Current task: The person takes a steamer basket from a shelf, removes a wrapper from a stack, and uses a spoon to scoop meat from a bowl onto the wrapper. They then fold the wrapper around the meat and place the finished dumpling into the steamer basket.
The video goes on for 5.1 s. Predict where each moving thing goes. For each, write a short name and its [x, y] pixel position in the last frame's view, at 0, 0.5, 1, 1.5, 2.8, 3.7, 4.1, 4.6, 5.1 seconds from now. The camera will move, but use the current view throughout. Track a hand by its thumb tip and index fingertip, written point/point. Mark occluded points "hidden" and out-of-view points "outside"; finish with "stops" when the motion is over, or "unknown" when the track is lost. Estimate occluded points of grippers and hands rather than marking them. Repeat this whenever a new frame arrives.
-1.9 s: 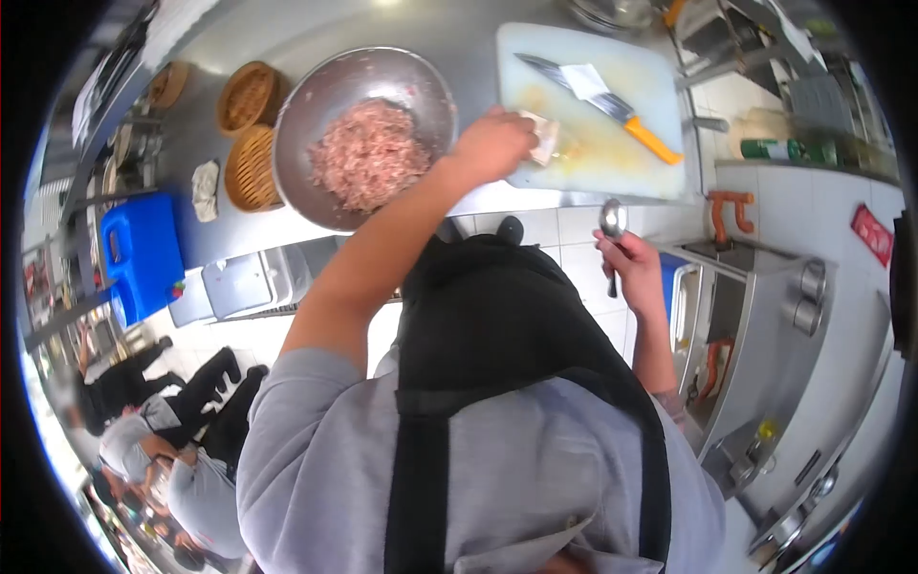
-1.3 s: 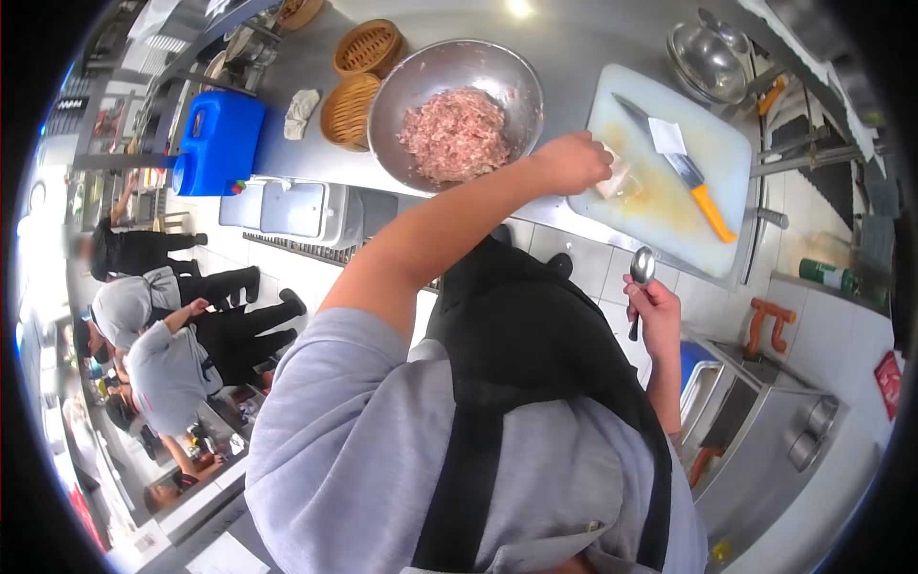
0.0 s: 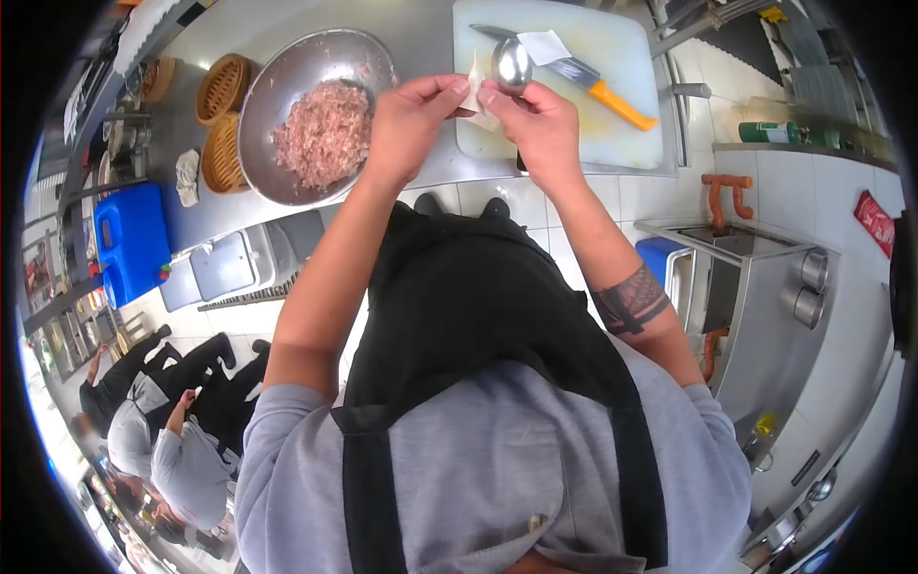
metal spoon: [514, 86] [503, 91] [510, 100] [528, 104] [224, 214] [250, 131] [225, 146] [222, 142] [216, 200]
stack of dumpling wrappers: [478, 95] [472, 97] [475, 95] [489, 103] [455, 104] stops
single dumpling wrapper: hidden hidden hidden [431, 112] [230, 186] [227, 164] [198, 166] [197, 154] [205, 195]
left hand: [460, 83]/[470, 83] [450, 92]/[462, 91] [466, 108]/[466, 102] [412, 117]/[417, 113] [260, 197]/[259, 176] [217, 178]/[224, 172] [186, 186]/[186, 176] [188, 176]/[185, 170] [228, 192]/[223, 168]
right hand: [486, 99]/[487, 94] [476, 102]/[479, 97] [481, 113]/[486, 108] [512, 101]/[516, 107] [223, 210]/[227, 201] [238, 156]/[249, 150] [217, 161]/[221, 155] [219, 149]/[219, 160] [218, 207]/[195, 196]

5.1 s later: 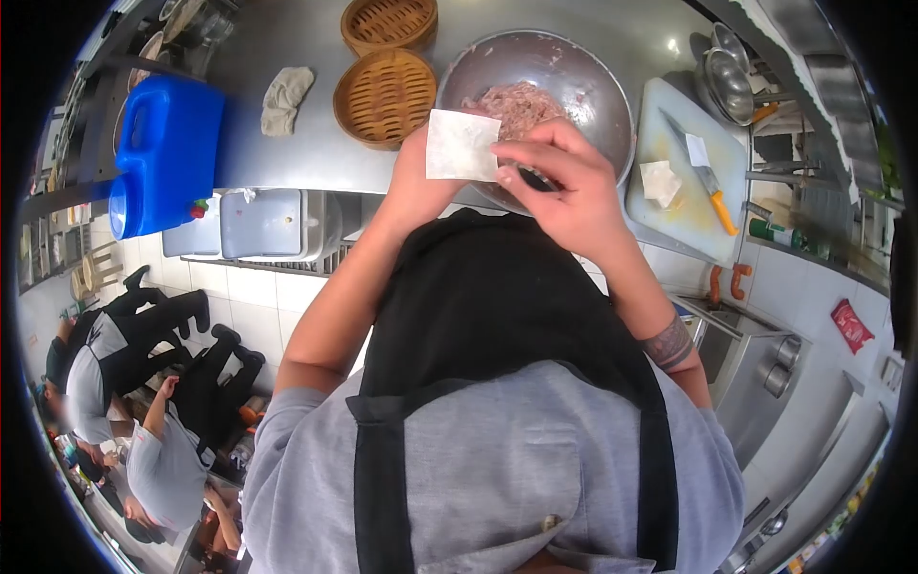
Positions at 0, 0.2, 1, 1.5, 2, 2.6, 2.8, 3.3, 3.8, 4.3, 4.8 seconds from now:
metal spoon: [534, 175] [490, 181] [507, 128] [511, 138] [506, 166] [526, 191] [544, 168] [543, 134] [544, 151] [555, 156] [575, 170]
single dumpling wrapper: [463, 146] [463, 156] [441, 120] [447, 121] [449, 116] [456, 118] [449, 114] [505, 133] [515, 156] [521, 164] [514, 159]
left hand: [488, 160]/[487, 125] [486, 171]/[489, 143] [475, 115]/[470, 102] [476, 124]/[466, 108] [477, 119]/[465, 104] [480, 122]/[467, 106] [477, 117]/[461, 99] [521, 146]/[517, 117] [530, 183]/[534, 158] [539, 190]/[542, 162] [539, 184]/[539, 143]
right hand: [510, 180]/[497, 148] [494, 197]/[473, 171] [530, 142]/[531, 141] [536, 161]/[532, 156] [538, 181]/[532, 176] [544, 194]/[542, 194] [554, 181]/[553, 184] [558, 155]/[557, 156] [564, 175]/[565, 170] [574, 183]/[571, 172] [614, 193]/[604, 176]

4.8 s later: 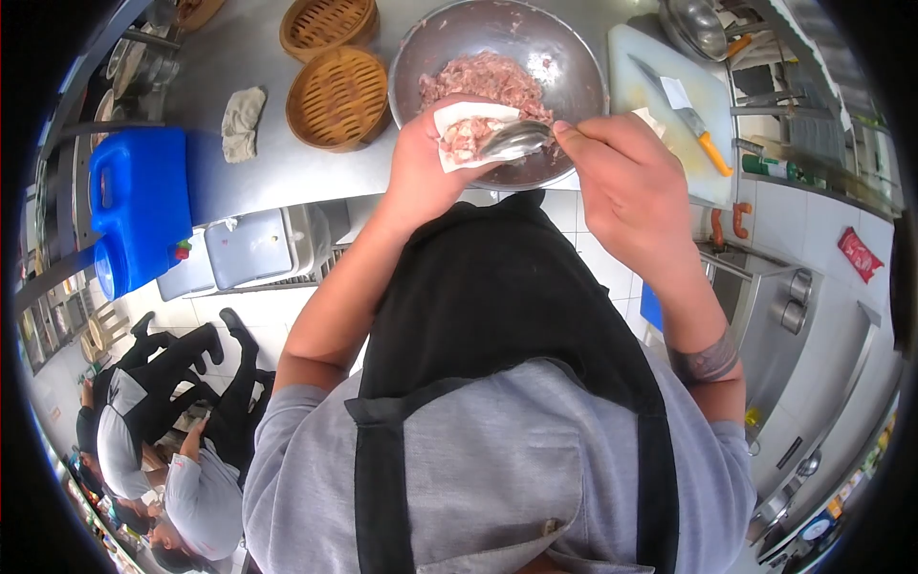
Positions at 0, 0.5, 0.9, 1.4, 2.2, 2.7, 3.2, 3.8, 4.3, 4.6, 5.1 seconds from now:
metal spoon: [536, 135] [542, 141] [560, 127] [548, 122] [539, 139] [576, 137] [564, 133] [548, 141] [574, 124] [560, 122] [630, 101]
single dumpling wrapper: [472, 135] [486, 143] [490, 131] [489, 145] [473, 142] [494, 146] [490, 147] [490, 160] [489, 150] [498, 159] [481, 134]
left hand: [505, 157]/[496, 113] [515, 163]/[504, 113] [514, 150]/[503, 102] [522, 167]/[500, 114] [519, 145]/[499, 103] [535, 169]/[523, 112] [524, 172]/[510, 114] [522, 184]/[511, 142] [540, 182]/[524, 137] [546, 180]/[523, 114] [547, 161]/[511, 121]
right hand: [586, 153]/[569, 136] [594, 156]/[577, 133] [609, 143]/[595, 123] [591, 148]/[579, 127] [571, 157]/[565, 139] [603, 163]/[599, 140] [613, 162]/[597, 136] [602, 153]/[580, 134] [627, 144]/[605, 120] [617, 140]/[591, 117] [673, 124]/[662, 100]

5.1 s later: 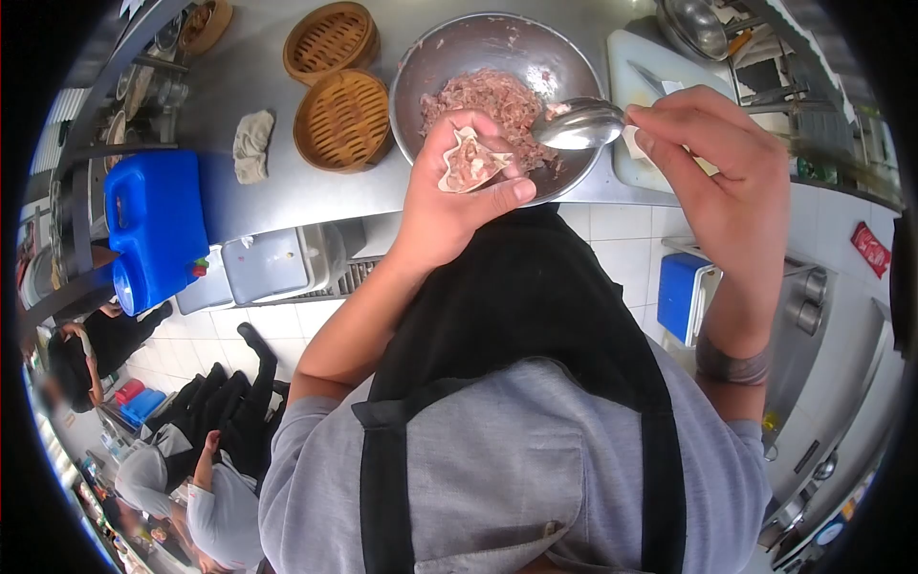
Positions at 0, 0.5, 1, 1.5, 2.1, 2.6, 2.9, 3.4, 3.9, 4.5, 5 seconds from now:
metal spoon: [610, 121] [601, 149] [572, 136] [550, 141] [569, 115] [484, 153] [493, 170] [519, 156] [489, 120] [447, 119] [485, 145]
single dumpling wrapper: [470, 161] [475, 145] [469, 152] [463, 149] [407, 136] [418, 143] [418, 139] [414, 126] [450, 132] [404, 145] [421, 141]
left hand: [535, 184]/[498, 145] [531, 163]/[511, 133] [534, 165]/[516, 136] [510, 169]/[483, 134] [451, 133]/[427, 116] [448, 124]/[418, 126] [444, 118]/[416, 123] [450, 123]/[428, 118] [494, 146]/[480, 118] [439, 152]/[413, 127] [462, 155]/[430, 122]
right hand: [655, 141]/[643, 116] [636, 166]/[629, 142] [614, 147]/[604, 127] [593, 147]/[581, 126] [610, 129]/[596, 124] [509, 170]/[506, 168] [522, 174]/[521, 172] [535, 160]/[530, 159] [516, 130]/[515, 124] [485, 119]/[471, 106] [536, 150]/[511, 133]

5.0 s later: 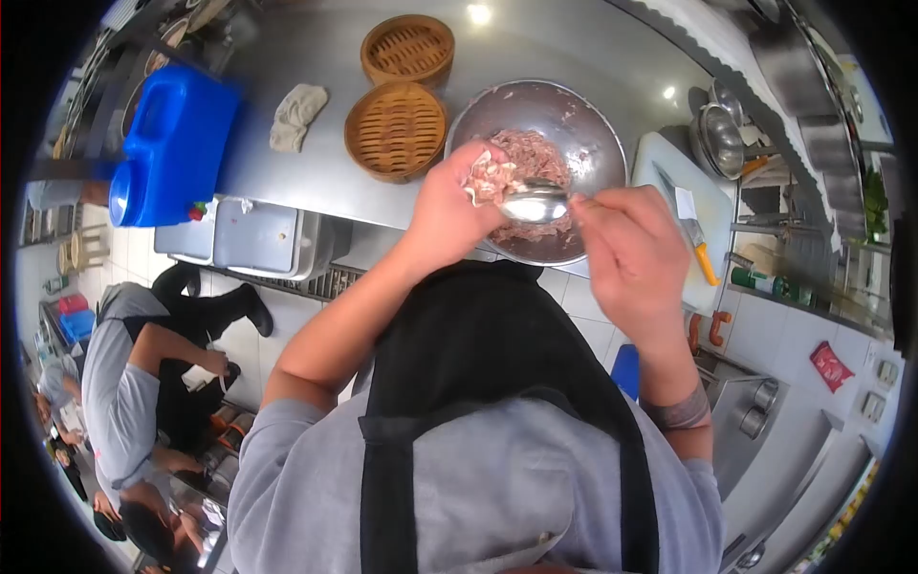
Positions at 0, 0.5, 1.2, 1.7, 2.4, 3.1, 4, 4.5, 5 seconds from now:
metal spoon: [556, 205] [545, 193] [370, 244] [416, 193] [508, 183] [549, 180] [591, 180] [561, 206] [555, 196]
single dumpling wrapper: [489, 179] [490, 184] [370, 227] [371, 202] [443, 190] [453, 192] [462, 182] [476, 198] [490, 198]
left hand: [520, 205]/[503, 167] [514, 213]/[516, 170] [394, 228]/[365, 206] [420, 196]/[385, 178] [489, 204]/[468, 168] [498, 206]/[481, 172] [511, 207]/[489, 156] [512, 209]/[497, 170] [531, 206]/[511, 171]
right hand: [592, 223]/[583, 204] [591, 214]/[583, 197] [422, 228]/[388, 220] [480, 201]/[451, 183] [569, 214]/[550, 191] [615, 202]/[594, 175] [653, 209]/[642, 184] [611, 227]/[599, 209] [602, 230]/[591, 208]

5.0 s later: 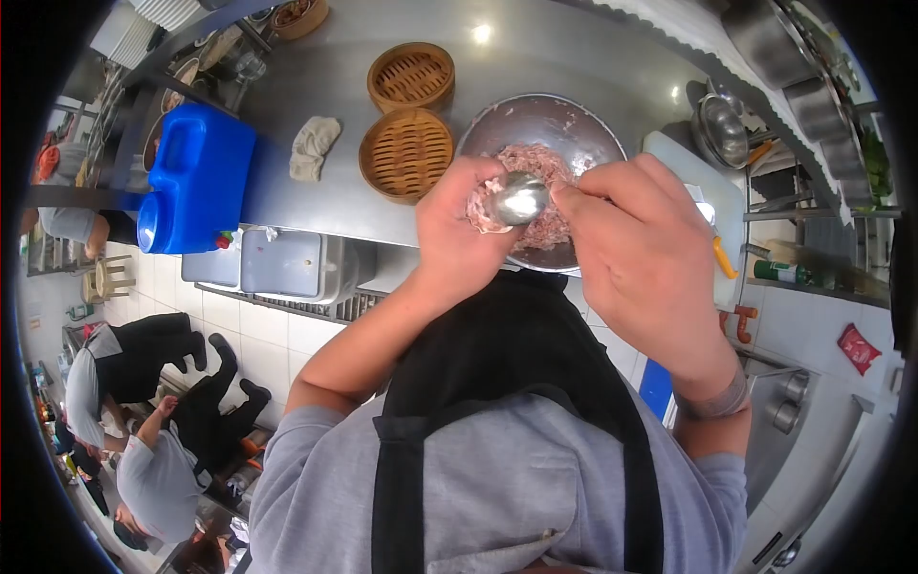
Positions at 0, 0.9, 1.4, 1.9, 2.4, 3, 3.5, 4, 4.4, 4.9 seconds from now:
metal spoon: [538, 194] [560, 179] [608, 181] [576, 203] [590, 212] [573, 205] [629, 203] [612, 227] [589, 206] [590, 184]
single dumpling wrapper: [489, 205] [490, 185] [479, 188] [518, 164] [556, 203] [530, 208] [538, 187] [541, 209] [542, 224] [544, 195]
left hand: [529, 210]/[506, 179] [523, 200]/[501, 177] [528, 202]/[517, 176] [528, 123]/[548, 148] [611, 249]/[599, 177] [592, 229]/[571, 198] [573, 205]/[564, 172] [565, 220]/[562, 192] [583, 236]/[572, 194] [585, 223]/[575, 182]
right hand: [587, 220]/[570, 199] [616, 203]/[599, 187] [647, 205]/[638, 190] [595, 228]/[597, 217] [601, 228]/[604, 221] [593, 227]/[593, 214] [649, 219]/[646, 197] [648, 237]/[636, 220] [629, 213]/[619, 204] [622, 202]/[614, 179]

